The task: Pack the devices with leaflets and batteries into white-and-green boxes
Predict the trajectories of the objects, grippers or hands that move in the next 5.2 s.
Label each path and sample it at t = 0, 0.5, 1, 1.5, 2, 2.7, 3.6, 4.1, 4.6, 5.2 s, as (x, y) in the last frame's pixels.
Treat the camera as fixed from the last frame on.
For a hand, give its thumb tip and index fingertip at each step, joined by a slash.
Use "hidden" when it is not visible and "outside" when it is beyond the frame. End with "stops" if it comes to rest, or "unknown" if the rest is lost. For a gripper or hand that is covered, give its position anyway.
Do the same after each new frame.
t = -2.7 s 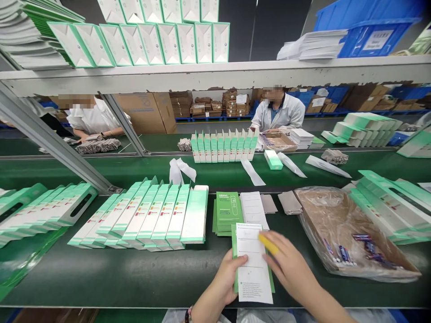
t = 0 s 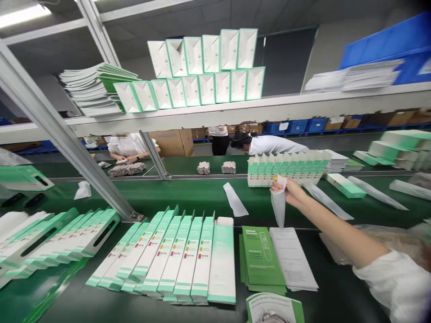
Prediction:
green and white leaflet bundle: hidden outside outside outside outside outside outside outside (298, 319) (302, 312)
device in white sleeve: (278, 203) hidden outside outside outside outside outside outside outside outside
stack of grey pouches: hidden hidden hidden hidden hidden hidden outside (329, 250) (324, 251) (324, 251)
right hand: (273, 174)/(275, 186) (374, 268)/(378, 270) outside/(351, 310) (350, 298)/(331, 272) (303, 298)/(303, 266) (336, 306)/(331, 292) outside (343, 255)/(339, 245) (322, 275)/(323, 252) (304, 288)/(299, 261)

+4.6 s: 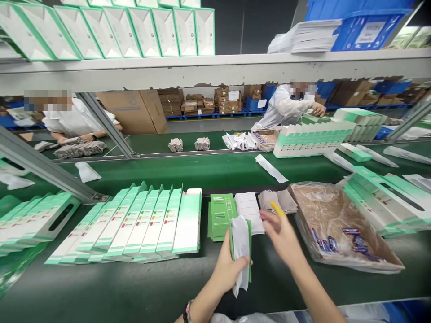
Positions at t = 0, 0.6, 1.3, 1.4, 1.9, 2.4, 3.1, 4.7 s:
green and white leaflet bundle: (241, 252) (244, 247) (251, 249) (255, 246) (257, 232) (276, 212) (241, 226) (238, 261)
device in white sleeve: (240, 253) (252, 251) hidden hidden hidden hidden hidden (240, 261)
white-and-green box: hidden hidden (68, 208) (76, 231) (210, 314) (235, 286) (235, 274) (242, 260)
left hand: (250, 257)/(236, 225) (197, 244)/(189, 219) (65, 226)/(63, 219) (59, 245)/(77, 223) outside/(236, 251) (241, 310)/(249, 245) (243, 272)/(240, 234) (249, 273)/(242, 246)
right hand: (262, 221)/(267, 205) (245, 231)/(249, 214) (251, 234)/(254, 222) (257, 231)/(256, 219) (264, 211)/(254, 197) (277, 200)/(268, 191) (241, 241)/(240, 209) (314, 232)/(320, 235)

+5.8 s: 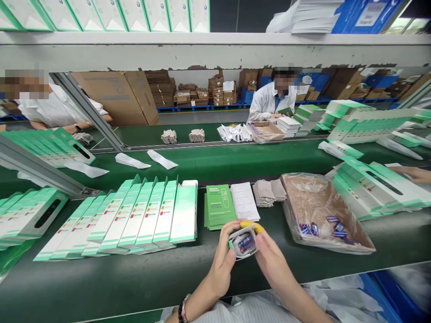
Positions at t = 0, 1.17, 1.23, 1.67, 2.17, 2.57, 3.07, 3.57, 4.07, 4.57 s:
white-and-green box: (244, 243) (246, 243) (244, 244) (242, 204) (277, 172) (314, 138) stops
green leaflet: hidden hidden hidden (217, 203) (217, 203) (216, 204) (220, 258) (224, 265) (243, 234) (259, 259)
white leaflet: hidden hidden hidden hidden (234, 194) (234, 194) (234, 194) (241, 203) (228, 247) (242, 255)
left hand: (233, 250)/(240, 228) (243, 262)/(244, 257) (242, 263)/(245, 259) (229, 274)/(226, 248) (232, 254)/(240, 261) (232, 249)/(236, 249) (212, 246)/(224, 245) (220, 252)/(226, 249) (230, 232)/(236, 229) (240, 241)/(239, 233)
right hand: (256, 236)/(248, 222) (258, 254)/(248, 251) (259, 257)/(248, 251) (264, 194)/(265, 184) unknown

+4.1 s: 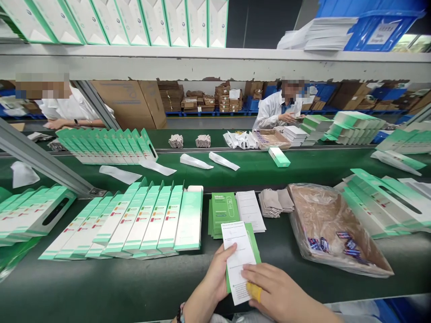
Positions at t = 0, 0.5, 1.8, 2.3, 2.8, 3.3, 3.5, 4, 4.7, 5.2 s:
green leaflet: (251, 247) (269, 275) (270, 269) (269, 270) (271, 273) (265, 268) (263, 270) (258, 260) (235, 248) (235, 247)
white leaflet: (240, 261) (254, 271) (259, 270) (259, 271) (263, 275) (256, 269) (253, 272) (250, 266) (245, 258) (218, 243)
grey drawstring pouch: hidden hidden hidden hidden hidden hidden hidden (283, 240) (246, 252) (232, 261)
few grey drawstring pouches: (286, 200) (286, 200) (292, 198) (288, 195) (297, 194) (296, 235) (286, 243) (284, 248) (277, 245) (277, 245)
device in white sleeve: (157, 167) (157, 167) (157, 167) (157, 167) (157, 167) (157, 167) (157, 167) (157, 167) (157, 167) (213, 158)
left hand: (236, 242)/(242, 240) (247, 253)/(245, 244) (249, 255)/(249, 248) (249, 256)/(250, 250) (251, 258)/(252, 252) (245, 255)/(244, 248) (243, 257)/(242, 251) (242, 252)/(240, 244) (249, 253)/(245, 233) (228, 253)/(229, 242)
right hand: (252, 298)/(247, 291) (255, 240)/(246, 228) (301, 195)/(291, 185) (296, 192)/(287, 188) (299, 188)/(294, 190) (299, 219)/(285, 217) (289, 233)/(272, 225) (290, 243)/(284, 238) (251, 252)/(243, 227) (220, 167)/(221, 161)

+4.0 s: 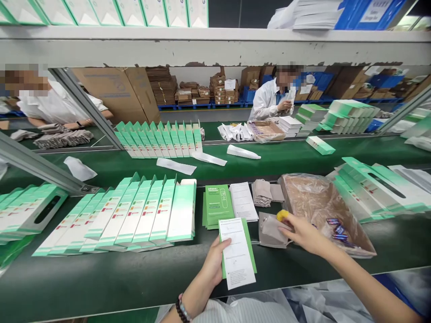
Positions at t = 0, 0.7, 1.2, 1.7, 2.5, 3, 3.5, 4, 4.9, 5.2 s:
green leaflet: (248, 247) (226, 237) (229, 237) (232, 237) (257, 278) (237, 242) (224, 243) (231, 227) (241, 229) (239, 234)
white leaflet: (236, 253) (237, 248) (222, 241) (221, 241) (249, 276) (225, 250) (226, 251) (234, 226) (225, 257) (224, 262)
grey drawstring pouch: (273, 228) (237, 240) (223, 249) (222, 250) (245, 276) (226, 250) hidden hidden hidden hidden
few grey drawstring pouches: (273, 235) (264, 233) stops
device in white sleeve: (209, 159) (209, 159) (204, 151) (231, 153) (243, 252) (264, 219) (213, 252) (219, 228) (228, 252) (228, 262)
left hand: (233, 240)/(232, 233) (240, 241)/(236, 223) (219, 242)/(221, 232) (218, 247)/(219, 237) (238, 280)/(258, 273) (221, 243)/(222, 231) (218, 230)/(221, 221) (233, 244)/(225, 214) (118, 210)/(110, 196) (111, 205)/(108, 193)
right hand: (279, 230)/(274, 225) (243, 240)/(234, 217) (212, 159)/(213, 154) (233, 145)/(233, 147) (248, 202)/(250, 201) (275, 202)/(274, 190) (229, 225)/(232, 207) (223, 235)/(229, 217) (244, 218)/(243, 209) (240, 226)/(243, 212)

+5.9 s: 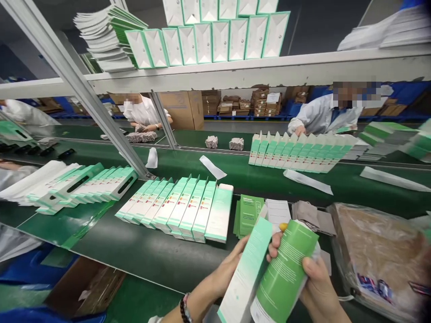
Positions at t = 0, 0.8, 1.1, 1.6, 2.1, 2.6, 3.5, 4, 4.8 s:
green leaflet: (286, 272) (299, 222) (292, 221) (278, 216) (280, 210) (267, 244) (256, 267) (262, 261) hidden
white leaflet: (260, 313) (276, 251) (276, 251) hidden hidden hidden hidden hidden hidden
device in white sleeve: (294, 254) (314, 228) (306, 229) (293, 218) (295, 211) (274, 236) (260, 267) (265, 261) hidden
white-and-green box: (190, 227) (262, 284) (263, 281) (258, 277) (261, 273) (266, 261) (262, 267) (267, 261) (267, 257)
battery pack: hidden hidden hidden hidden hidden hidden hidden (381, 266) (268, 256)
right hand: (304, 251)/(285, 229) (308, 210)/(298, 198) (302, 212)/(290, 197) (284, 216)/(273, 196) (283, 209)/(277, 199) (274, 258)/(272, 220) (345, 270)/(334, 257) (371, 263)/(378, 261) (279, 256)/(273, 240)

